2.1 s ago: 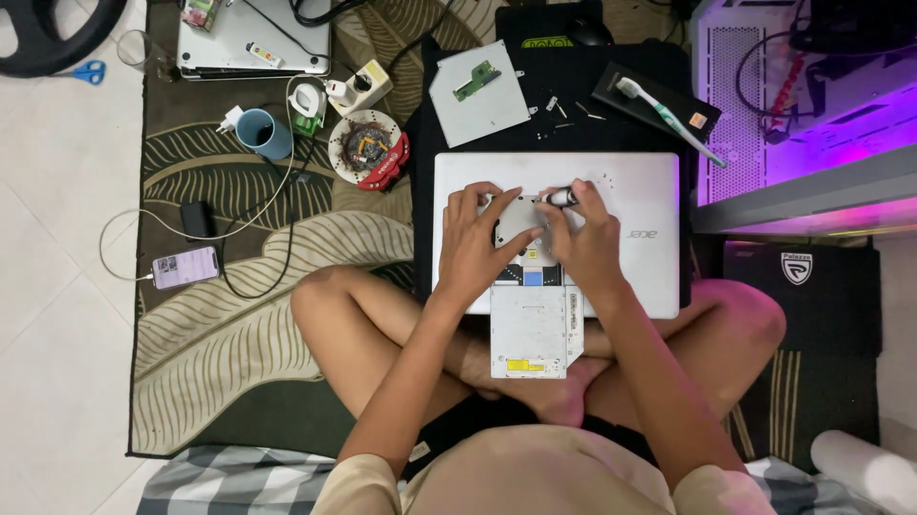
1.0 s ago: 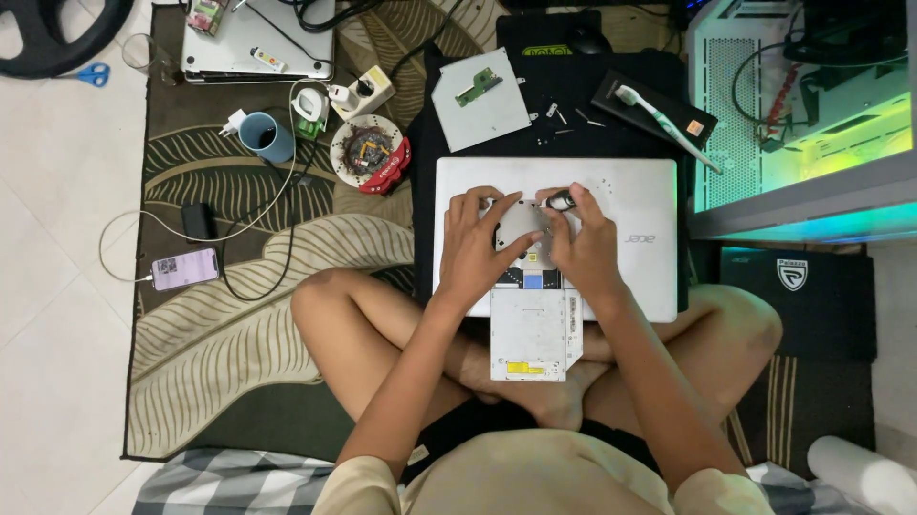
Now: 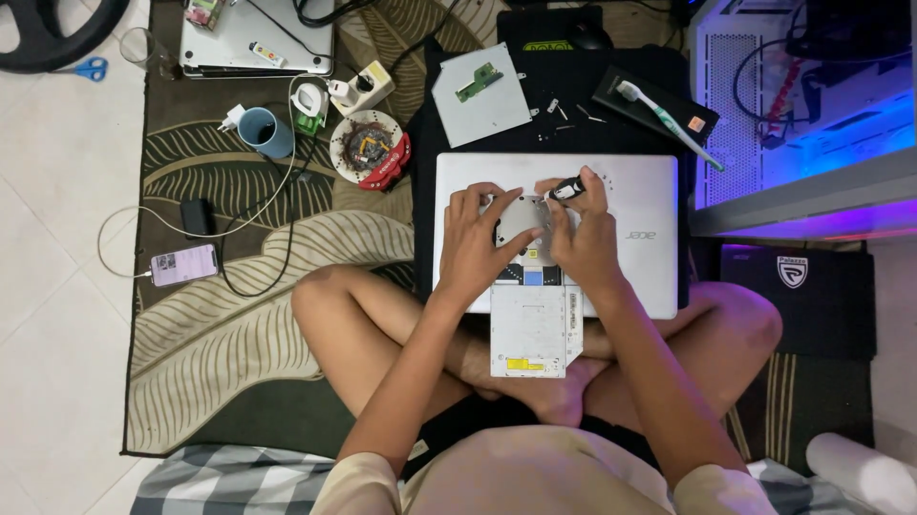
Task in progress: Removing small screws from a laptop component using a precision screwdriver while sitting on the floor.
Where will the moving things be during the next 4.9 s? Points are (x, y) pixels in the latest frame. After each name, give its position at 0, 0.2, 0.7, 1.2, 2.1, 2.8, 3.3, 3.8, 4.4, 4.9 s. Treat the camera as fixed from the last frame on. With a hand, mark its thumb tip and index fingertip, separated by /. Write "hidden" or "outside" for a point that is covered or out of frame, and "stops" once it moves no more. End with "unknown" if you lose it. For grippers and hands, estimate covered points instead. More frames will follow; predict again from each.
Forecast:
black and white precision screwdriver: (565, 190) (563, 188) (557, 180) (667, 176) (665, 187) (599, 192) (596, 195) (613, 198) (573, 191) (570, 196)
left hand: (538, 231)/(520, 193) (538, 231)/(518, 192) (538, 232)/(519, 193) (536, 225)/(521, 189) (537, 224)/(530, 199) (542, 237)/(538, 224) (539, 234)/(533, 228) (541, 233)/(531, 210) (535, 230)/(523, 192) (536, 230)/(526, 197)
right hand: (555, 204)/(588, 168) (554, 202)/(583, 168) (541, 194)/(567, 153) (637, 179)/(731, 151) (639, 188)/(726, 157) (573, 208)/(633, 163) (567, 210)/(632, 165) (587, 207)/(658, 170) (562, 203)/(601, 167) (557, 212)/(591, 176)

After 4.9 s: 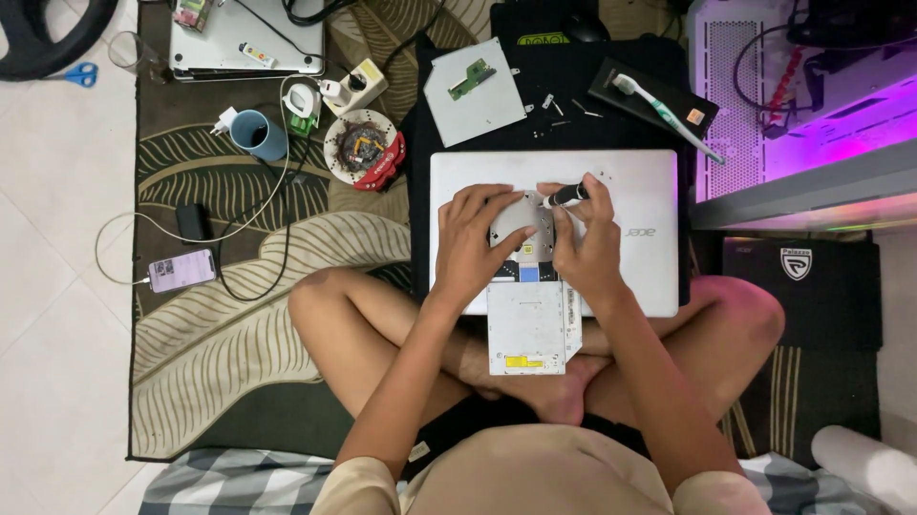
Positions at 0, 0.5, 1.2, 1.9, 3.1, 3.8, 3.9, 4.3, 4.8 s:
black and white precision screwdriver: (566, 195) (562, 201) (564, 200) (566, 195) (563, 191) (559, 192) (561, 189) (642, 176) (667, 169)
right hand: (554, 211)/(587, 174) (549, 209)/(583, 181) (550, 209)/(588, 177) (549, 204)/(587, 167) (548, 214)/(587, 174) (554, 210)/(577, 179) (550, 206)/(578, 172) (611, 183)/(698, 161) (643, 177)/(719, 148)

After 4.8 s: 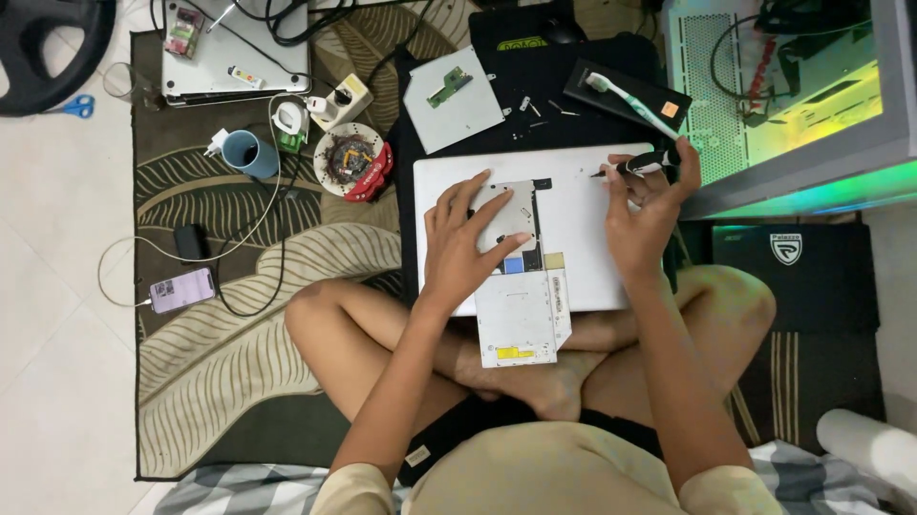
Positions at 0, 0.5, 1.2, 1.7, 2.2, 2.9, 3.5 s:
black and white precision screwdriver: (640, 163) (578, 193) (569, 199) (565, 202) (589, 198) (538, 219) (498, 205)
left hand: (527, 237)/(510, 196) (522, 242)/(517, 220) (519, 234)/(513, 231) (518, 236)/(512, 234) (512, 234)/(504, 205) (471, 222)/(464, 187) (484, 240)/(463, 189)
right hand: (619, 172)/(687, 139) (548, 207)/(616, 162) (536, 218)/(603, 172) (537, 223)/(598, 175) (567, 215)/(636, 179) (519, 235)/(566, 190) (491, 221)/(515, 176)

